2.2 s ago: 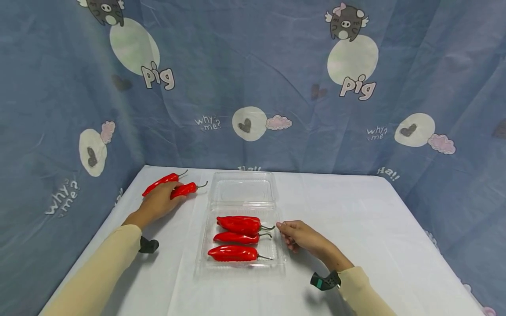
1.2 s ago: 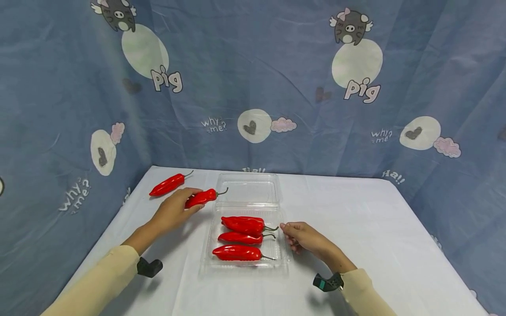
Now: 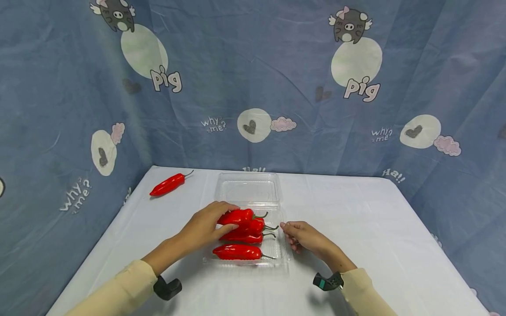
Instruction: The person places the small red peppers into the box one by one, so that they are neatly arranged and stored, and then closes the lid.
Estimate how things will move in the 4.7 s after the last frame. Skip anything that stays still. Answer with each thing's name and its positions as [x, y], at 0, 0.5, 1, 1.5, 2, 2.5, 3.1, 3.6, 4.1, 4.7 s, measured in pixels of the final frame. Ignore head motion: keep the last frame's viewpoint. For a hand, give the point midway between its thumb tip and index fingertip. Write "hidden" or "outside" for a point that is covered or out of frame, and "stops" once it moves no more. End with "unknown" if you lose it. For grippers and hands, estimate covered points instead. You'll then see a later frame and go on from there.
small red pepper: [234, 218] [240, 231] [243, 238] [243, 240] [239, 239] stops
left hand: [231, 220] [238, 232] [241, 236] [241, 236] [228, 216] [203, 195] [184, 183] [169, 181] [165, 185] [165, 188]

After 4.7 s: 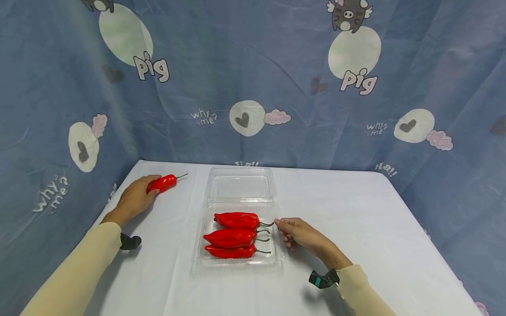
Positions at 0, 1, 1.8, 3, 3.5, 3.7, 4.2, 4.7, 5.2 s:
small red pepper: [160, 184] [178, 193] [210, 211] [239, 223] [241, 223] [242, 223] [240, 223] [234, 222] [231, 222]
left hand: [153, 185] [171, 192] [203, 209] [233, 222] [235, 222] [236, 222] [235, 222] [231, 219] [214, 190]

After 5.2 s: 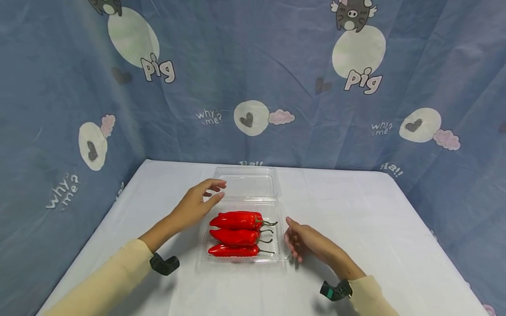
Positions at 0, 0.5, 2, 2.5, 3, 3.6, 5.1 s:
clear plastic box's hinged lid: [245, 183] [245, 183] [245, 181] [247, 173] [246, 168] [245, 183] [244, 225]
left hand: [218, 189] [204, 171] [208, 180] [206, 174] [204, 175] [198, 195] [194, 224]
right hand: [279, 232] [276, 254] [276, 255] stops

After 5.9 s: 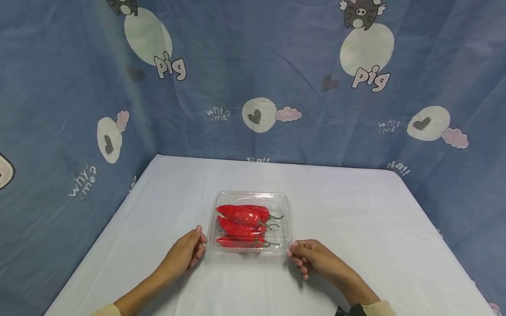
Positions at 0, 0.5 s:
left hand: [197, 235] [205, 246]

